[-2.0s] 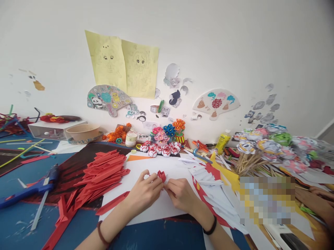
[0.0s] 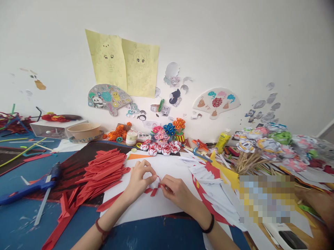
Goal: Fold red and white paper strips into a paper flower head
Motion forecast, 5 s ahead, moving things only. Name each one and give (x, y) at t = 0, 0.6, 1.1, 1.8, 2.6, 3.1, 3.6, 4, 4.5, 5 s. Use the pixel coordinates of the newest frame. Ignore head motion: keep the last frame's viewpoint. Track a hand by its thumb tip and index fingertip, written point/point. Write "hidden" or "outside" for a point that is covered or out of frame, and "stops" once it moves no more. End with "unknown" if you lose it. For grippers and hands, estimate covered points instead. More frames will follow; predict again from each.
red and white paper flower head: (157, 183) (156, 182) (156, 182) (162, 173) (162, 172) (162, 173) (162, 172) (165, 171) (163, 172) (163, 176)
left hand: (157, 174)/(156, 178) (158, 175)/(158, 180) (157, 173)/(157, 177) (163, 184)/(163, 186) (154, 174)/(156, 174) (155, 175)/(157, 174) (155, 174)/(157, 174) (160, 177)/(163, 174) (159, 179)/(162, 179) (163, 187)/(158, 194)
right hand: (163, 186)/(162, 191) (163, 187)/(162, 192) (163, 188)/(162, 193) (165, 183)/(166, 188) (165, 178)/(162, 176) (164, 181)/(162, 177) (168, 180)/(162, 176) (172, 176)/(168, 178) (167, 178)/(166, 185) (166, 186)/(167, 196)

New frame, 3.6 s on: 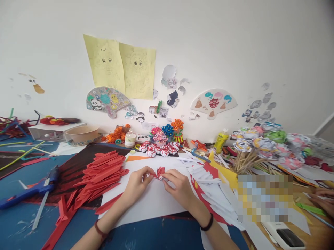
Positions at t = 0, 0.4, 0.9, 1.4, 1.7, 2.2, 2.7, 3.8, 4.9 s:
red and white paper flower head: (160, 173) (163, 172) (161, 173) (161, 177) (162, 179) (164, 182) (160, 179) (159, 184) (157, 175)
left hand: (153, 175)/(155, 175) (157, 178)/(161, 174) (157, 180)/(160, 180) (161, 188)/(156, 195) (160, 185)/(160, 189) (162, 182)/(162, 187) (158, 175)/(158, 180) (158, 178)/(156, 183) (156, 181)/(156, 166)
right hand: (166, 180)/(160, 177) (170, 177)/(166, 179) (165, 179)/(164, 186) (164, 187)/(165, 197) (165, 182)/(164, 189) (170, 178)/(166, 183) (163, 180)/(165, 186) (164, 186)/(165, 194) (164, 178)/(163, 184)

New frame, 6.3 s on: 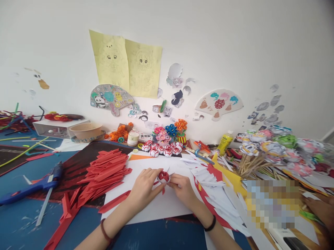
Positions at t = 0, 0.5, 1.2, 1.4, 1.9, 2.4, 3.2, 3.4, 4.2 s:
left hand: (164, 183)/(164, 170) (166, 186)/(163, 173) (166, 186)/(163, 175) (167, 186)/(163, 177) (165, 185)/(164, 175) (160, 182)/(162, 171) (164, 185)/(161, 183) (162, 179)/(159, 182) (161, 175)/(158, 181)
right hand: (167, 181)/(166, 188) (170, 181)/(168, 190) (173, 186)/(172, 194) (169, 186)/(171, 196) (168, 183)/(169, 193) (166, 184)/(165, 185) (171, 181)/(170, 186) (168, 182)/(171, 181) (165, 186)/(167, 194)

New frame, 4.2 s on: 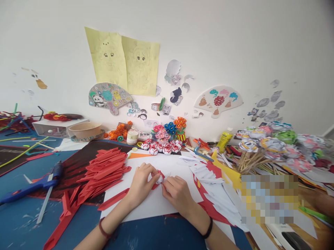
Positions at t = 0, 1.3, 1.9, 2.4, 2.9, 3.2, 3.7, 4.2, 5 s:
red and white paper flower head: (159, 178) (160, 176) (161, 178) (161, 178) (161, 177) (159, 177) (161, 174) (167, 173) (164, 172)
left hand: (160, 173)/(157, 178) (159, 180)/(158, 174) (159, 181)/(157, 178) (159, 181)/(157, 177) (160, 177)/(159, 175) (158, 183)/(159, 174) (159, 183)/(161, 184) (164, 182)/(164, 181) (163, 180)/(163, 178)
right hand: (164, 183)/(165, 191) (167, 180)/(168, 187) (165, 185)/(164, 190) (165, 184)/(164, 190) (164, 182)/(166, 185) (170, 176)/(170, 179) (168, 182)/(166, 181) (168, 180)/(163, 176) (166, 181)/(165, 178)

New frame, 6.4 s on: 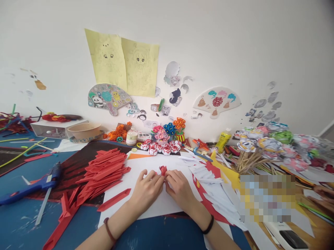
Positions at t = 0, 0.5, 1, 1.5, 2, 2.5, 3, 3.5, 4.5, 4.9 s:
red and white paper flower head: (163, 172) (163, 174) (165, 178) (162, 175) (161, 175) (159, 177) (159, 177) (160, 178) (164, 168) (166, 167)
left hand: (161, 179)/(163, 179) (161, 183)/(160, 187) (166, 183)/(163, 187) (163, 177)/(162, 183) (163, 178)/(162, 182) (157, 172)/(156, 176) (158, 173)/(158, 176) (159, 174)/(158, 178) (155, 176)/(157, 178) (153, 175)/(156, 176)
right hand: (168, 180)/(165, 182) (167, 182)/(163, 184) (168, 183)/(166, 188) (164, 182)/(167, 186) (166, 181)/(167, 187) (166, 185)/(166, 191) (163, 187)/(164, 192) (165, 184)/(166, 190) (170, 177)/(169, 181) (177, 173)/(174, 178)

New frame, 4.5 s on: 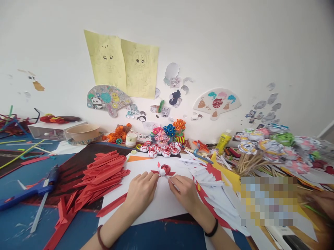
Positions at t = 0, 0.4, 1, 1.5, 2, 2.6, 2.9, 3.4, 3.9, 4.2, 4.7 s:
red and white paper flower head: (164, 171) (167, 170) (168, 173) (166, 171) (166, 178) (167, 173) (170, 176) (173, 176) (172, 177) (170, 173) (166, 175)
left hand: (155, 179)/(157, 181) (153, 179)/(157, 180) (155, 180)/(157, 181) (159, 179)/(159, 179) (159, 182)/(160, 185) (160, 184)/(161, 184) (157, 186)/(164, 183) (158, 185)/(164, 182) (159, 183)/(163, 180) (157, 180)/(160, 178) (157, 179)/(159, 174)
right hand: (171, 180)/(170, 185) (177, 177)/(174, 182) (180, 176)/(180, 185) (173, 181)/(174, 187) (165, 190)/(167, 181) (172, 179)/(174, 173) (170, 181)/(171, 176) (172, 180)/(175, 181) (172, 179)/(176, 185) (171, 180)/(174, 183) (170, 182)/(169, 188)

